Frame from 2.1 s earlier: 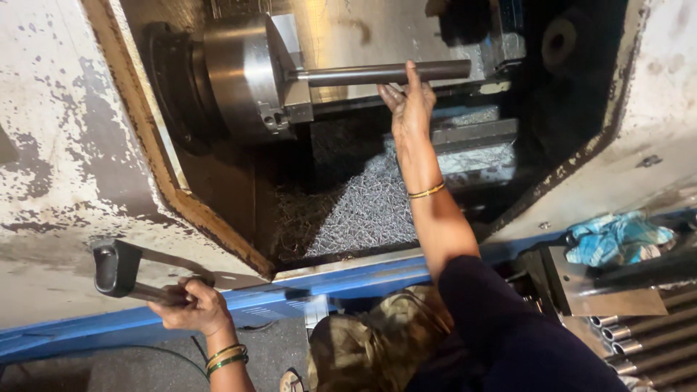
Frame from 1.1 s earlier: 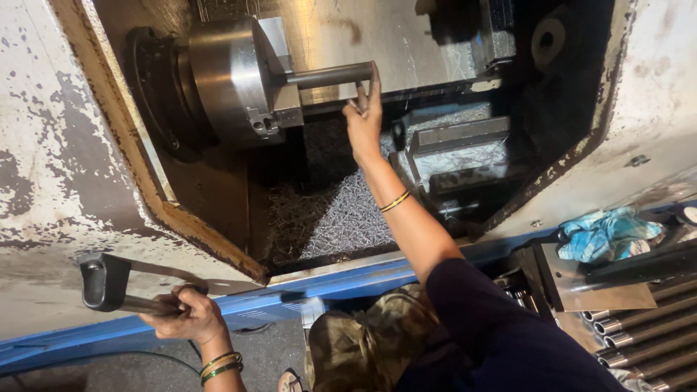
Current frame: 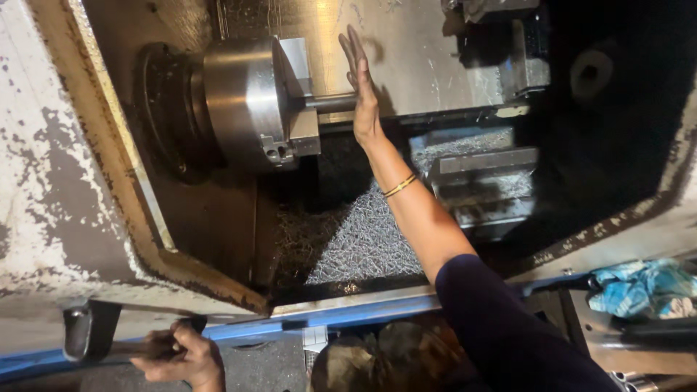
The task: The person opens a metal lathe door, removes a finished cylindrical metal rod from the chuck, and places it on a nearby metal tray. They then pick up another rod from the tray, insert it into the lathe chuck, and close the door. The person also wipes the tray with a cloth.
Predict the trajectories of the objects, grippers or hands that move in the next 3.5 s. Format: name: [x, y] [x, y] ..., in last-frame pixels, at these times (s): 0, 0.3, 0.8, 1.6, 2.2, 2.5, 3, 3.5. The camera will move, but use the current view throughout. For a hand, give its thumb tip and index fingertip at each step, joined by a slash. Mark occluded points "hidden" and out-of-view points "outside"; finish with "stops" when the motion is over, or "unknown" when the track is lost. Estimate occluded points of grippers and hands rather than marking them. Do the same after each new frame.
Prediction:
white lathe sliding door with handle: [60, 245] [55, 255] [55, 263] [57, 262] [58, 263] [57, 265] [58, 262] [59, 245]
right hand: [363, 66]/[351, 33] [362, 66]/[337, 48] [359, 65]/[333, 52] [360, 61]/[332, 47] stops

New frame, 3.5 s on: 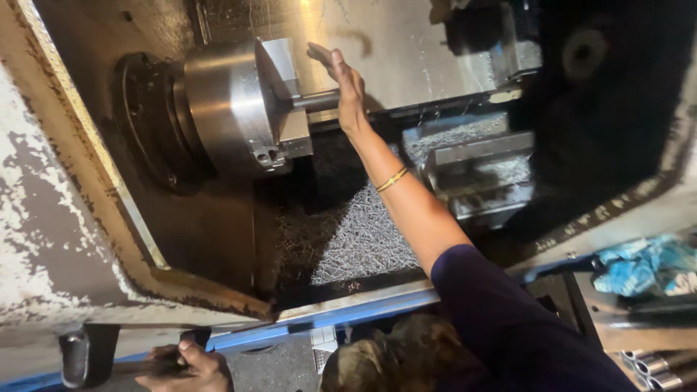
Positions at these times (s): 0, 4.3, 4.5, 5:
white lathe sliding door with handle: [52, 267] [498, 279] stops
left hand: [179, 344]/[157, 365] [379, 321]/[384, 311] [382, 324]/[387, 313] [385, 330]/[388, 317]
right hand: [341, 57]/[314, 46] outside outside outside/[683, 369]

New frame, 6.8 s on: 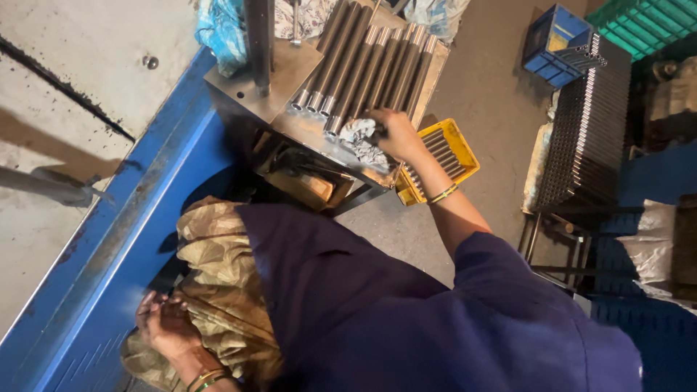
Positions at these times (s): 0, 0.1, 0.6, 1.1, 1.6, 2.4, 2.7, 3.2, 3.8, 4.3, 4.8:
stained white and brown cloth: [365, 142] [370, 141] [354, 155] [355, 179] [337, 185] [312, 188] [349, 173] [375, 144] [350, 148] stops
steel tube with shiny machined ends: [259, 41] [259, 41] [259, 41] [259, 41] [259, 41] [259, 41] [259, 41] [259, 41] [259, 41] outside [238, 8]
left hand: [155, 305]/[149, 294] [168, 293]/[162, 285] [335, 198]/[305, 162] [302, 196]/[306, 176] [339, 207]/[330, 176] [285, 209]/[254, 170] [292, 216]/[274, 192] [231, 222]/[230, 212] [136, 299]/[136, 290] [145, 287]/[142, 281] [143, 281]/[140, 275]
right hand: [378, 137]/[366, 114] [380, 129]/[367, 107] [361, 153]/[356, 127] [360, 153]/[354, 141] [342, 188]/[336, 167] [331, 193]/[306, 164] [370, 173]/[339, 148] [370, 193]/[360, 162] [258, 98]/[269, 52] [244, 85]/[251, 53] [249, 90]/[254, 64]

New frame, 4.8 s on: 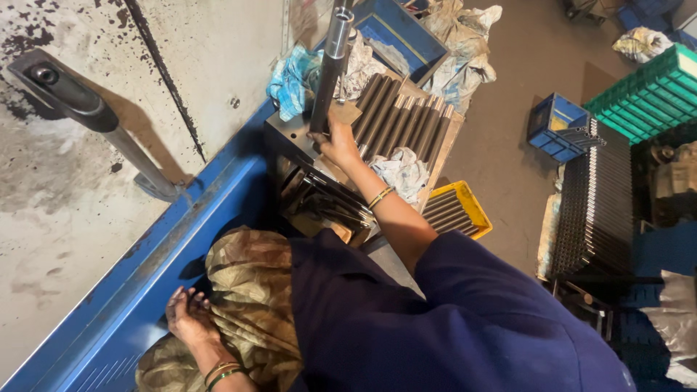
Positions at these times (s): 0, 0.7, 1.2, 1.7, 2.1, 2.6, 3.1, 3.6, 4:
steel tube with shiny machined ends: [330, 72] [335, 105] [335, 105] [335, 105] [335, 105] [303, 122] [304, 121] [307, 121] [310, 122]
dial bore gauge with black grip: [347, 60] [347, 60] [356, 88] [373, 63] outside outside outside outside outside
left hand: [180, 295]/[178, 289] [173, 312]/[173, 304] [181, 296]/[181, 289] [229, 257]/[231, 251] [287, 102]/[280, 83] [277, 57]/[307, 65] [287, 72]/[306, 76] [291, 74]/[313, 79] [290, 76]/[311, 76]
right hand: [309, 135]/[317, 114] [366, 98]/[366, 95] [348, 89]/[347, 90] [365, 68]/[364, 70] outside outside outside outside outside

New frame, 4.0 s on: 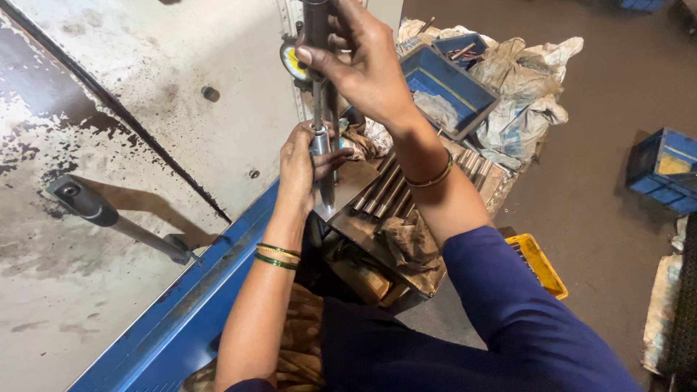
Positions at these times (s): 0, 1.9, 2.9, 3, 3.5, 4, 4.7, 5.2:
steel tube with shiny machined ends: [323, 167] [331, 162] [342, 157] [341, 159] [341, 161] [341, 166] [333, 160] [344, 166]
dial bore gauge with black grip: [317, 49] [411, 47] [389, 127] [388, 128] [384, 133] [378, 123] stops
left hand: [305, 129]/[325, 127] [303, 126]/[333, 122] [341, 164]/[323, 136] [343, 163]/[324, 136] [348, 155]/[330, 133] [341, 163]/[328, 143] [277, 257]/[274, 248] [208, 340]/[209, 334]
right hand: [301, 49]/outside [426, 19]/[423, 18] [383, 131]/[382, 128] [383, 132]/[382, 129] [378, 136]/[376, 136] [385, 129]/[381, 121] [330, 149]/[336, 129] [339, 143]/[347, 123]

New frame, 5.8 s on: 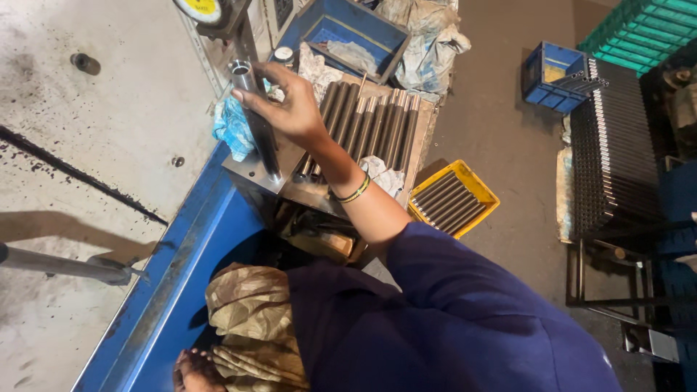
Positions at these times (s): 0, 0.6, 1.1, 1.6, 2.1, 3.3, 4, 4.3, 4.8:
stained white and brown cloth: [381, 177] [381, 177] [381, 177] [381, 177] [381, 177] [322, 212] [333, 212] [333, 214] [336, 200]
steel tube with shiny machined ends: [258, 123] [251, 125] [250, 125] [254, 125] [326, 115] [409, 124] [408, 126] [406, 127] [403, 136]
left hand: [181, 347]/[179, 342] [184, 347]/[183, 343] [184, 350]/[183, 346] [192, 345]/[191, 341] [243, 283]/[238, 282] [314, 234]/[298, 218] [324, 236]/[313, 218] [325, 237]/[315, 218] [329, 228]/[321, 212]
right hand: [239, 97]/[244, 72] [232, 107]/[239, 77] [229, 100]/[240, 74] [226, 113]/[240, 74] [309, 111]/[310, 96] [400, 175]/[387, 169] [400, 176]/[385, 171] [404, 176]/[387, 172] [371, 253]/[342, 197]

